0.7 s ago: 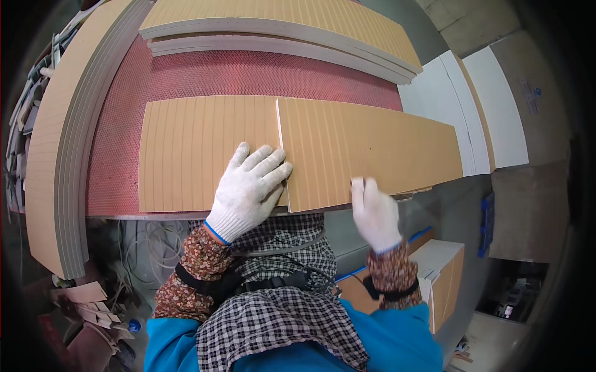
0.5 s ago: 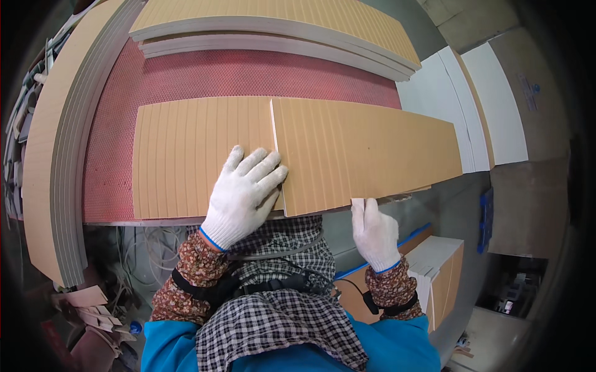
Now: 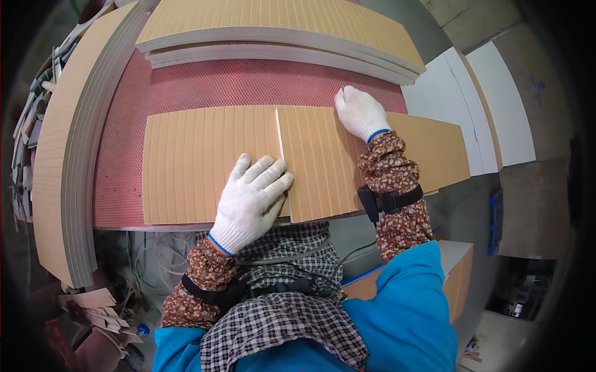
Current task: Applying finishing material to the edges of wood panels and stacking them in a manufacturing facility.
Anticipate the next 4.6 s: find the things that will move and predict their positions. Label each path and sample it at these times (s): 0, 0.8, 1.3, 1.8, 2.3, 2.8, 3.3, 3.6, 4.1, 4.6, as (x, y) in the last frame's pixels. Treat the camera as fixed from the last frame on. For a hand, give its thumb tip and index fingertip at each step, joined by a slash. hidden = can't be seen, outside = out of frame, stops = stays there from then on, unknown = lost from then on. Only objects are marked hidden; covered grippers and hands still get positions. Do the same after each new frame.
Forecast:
small folded sandpaper piece: (342, 89) (371, 208) (352, 101) (367, 193) (353, 108) (363, 164) (377, 204) (369, 153) (361, 121) (369, 179)
right hand: (340, 92)/(348, 102) (367, 213)/(372, 210) (352, 102)/(359, 112) (362, 194)/(369, 201) (353, 111)/(358, 120) (362, 169)/(366, 172) (373, 209)/(377, 209) (367, 155)/(372, 161) (361, 125)/(367, 133) (370, 185)/(373, 184)

